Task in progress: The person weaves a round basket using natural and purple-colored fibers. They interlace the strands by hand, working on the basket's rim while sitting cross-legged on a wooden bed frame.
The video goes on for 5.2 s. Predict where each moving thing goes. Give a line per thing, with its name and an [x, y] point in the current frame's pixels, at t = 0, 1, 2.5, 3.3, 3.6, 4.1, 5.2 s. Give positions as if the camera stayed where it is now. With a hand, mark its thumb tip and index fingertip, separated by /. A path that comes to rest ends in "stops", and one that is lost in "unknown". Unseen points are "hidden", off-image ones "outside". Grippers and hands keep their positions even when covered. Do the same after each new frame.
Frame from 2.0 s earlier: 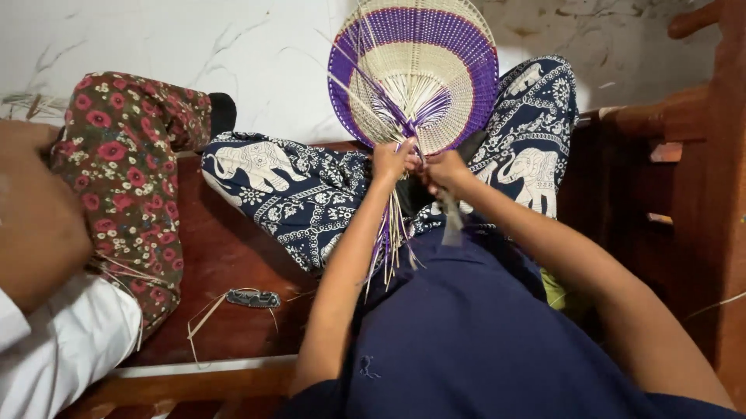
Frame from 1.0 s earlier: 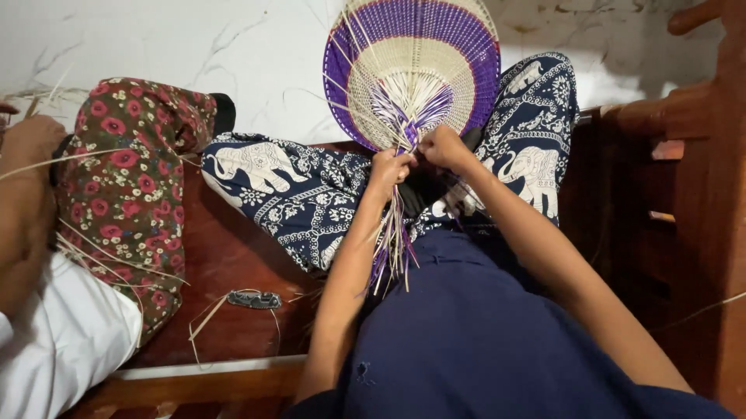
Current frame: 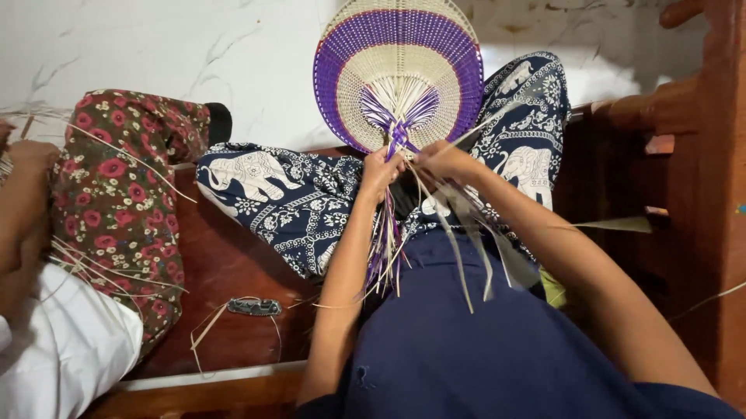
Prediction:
left hand: [403, 154]/[403, 156] [399, 152]/[399, 159] [392, 143]/[396, 158] [391, 145]/[397, 145] [391, 143]/[395, 151] [433, 185]/[425, 198] [403, 159]/[401, 165]
right hand: [414, 162]/[415, 168] [405, 163]/[404, 155] [403, 158]/[411, 148] [396, 142]/[404, 149] [395, 139]/[406, 146] [403, 162]/[400, 152] [403, 158]/[398, 159]

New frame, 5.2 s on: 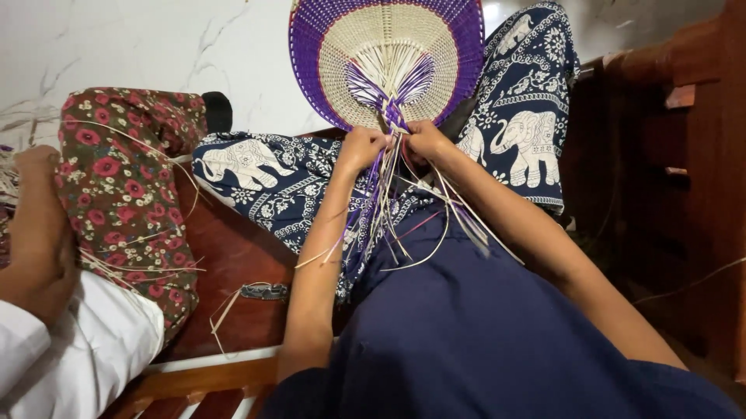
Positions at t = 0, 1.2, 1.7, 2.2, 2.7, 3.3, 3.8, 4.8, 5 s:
left hand: [396, 140]/[394, 146] [387, 152]/[386, 130] [386, 153]/[383, 135] [385, 153]/[383, 137] [376, 134]/[374, 128] [374, 148]/[374, 129] [375, 151]/[373, 131] [392, 124]/[391, 138] [387, 125]/[384, 134]
right hand: [397, 138]/[392, 139] [407, 151]/[400, 128] [406, 151]/[405, 138] [410, 144]/[407, 135] [398, 131]/[393, 124] [400, 143]/[393, 128] [394, 147]/[393, 127] [394, 139]/[403, 135] [386, 143]/[392, 147]

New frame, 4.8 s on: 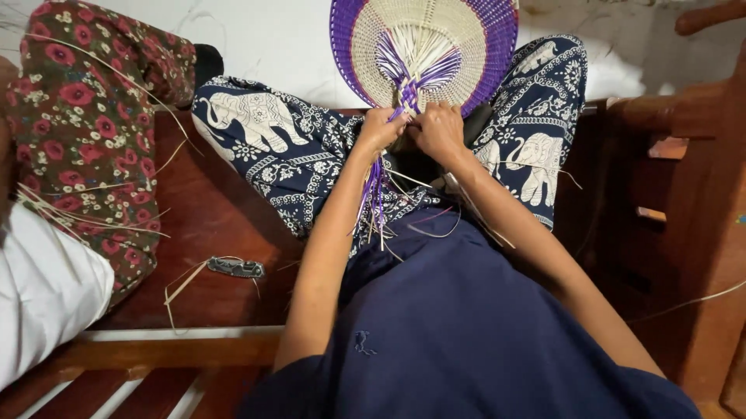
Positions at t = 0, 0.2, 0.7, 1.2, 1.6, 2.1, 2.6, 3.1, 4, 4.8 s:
right hand: [409, 130]/[418, 128] [404, 131]/[408, 136] [413, 139]/[413, 111] [413, 119]/[413, 116] [405, 115]/[408, 106] [425, 114]/[425, 118] [408, 107]/[408, 106] [407, 98]/[413, 102] [433, 121]/[429, 128] [405, 137]/[418, 147]

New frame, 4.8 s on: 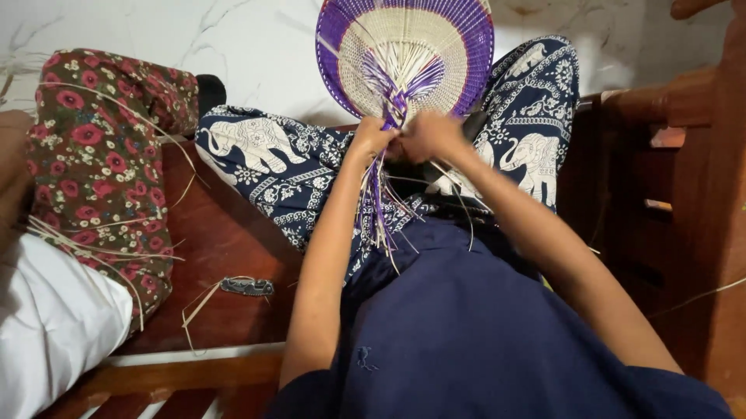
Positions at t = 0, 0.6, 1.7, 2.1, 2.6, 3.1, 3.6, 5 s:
left hand: [398, 132]/[393, 137] [400, 130]/[398, 131] [401, 124]/[396, 137] [397, 124]/[399, 128] [395, 126]/[395, 136] [389, 127]/[388, 126] [386, 130]/[385, 137] [415, 168]/[405, 172]
right hand: [399, 146]/[413, 154] [405, 118]/[402, 120] [392, 148]/[400, 140] [399, 131]/[402, 134] [398, 140]/[404, 123] [394, 125]/[406, 122] [395, 129]/[407, 124] [395, 138]/[399, 135]

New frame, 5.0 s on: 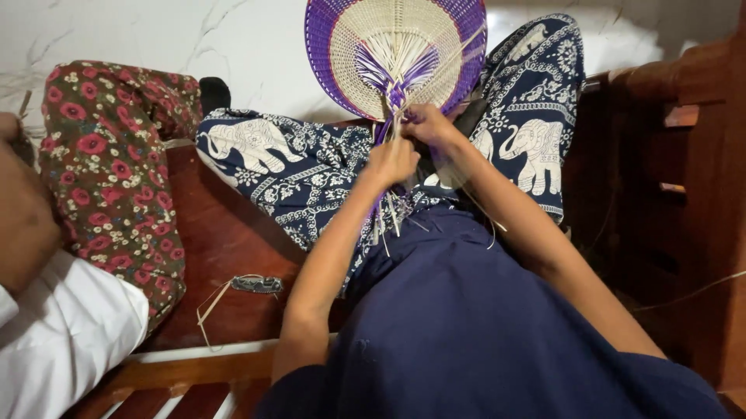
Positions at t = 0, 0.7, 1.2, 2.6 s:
left hand: [417, 159]/[408, 164] [403, 107]/[401, 115] [393, 136]/[394, 139] [397, 133]/[400, 135]
right hand: [395, 130]/[399, 126] [406, 130]/[399, 128] [410, 132]/[400, 130] outside

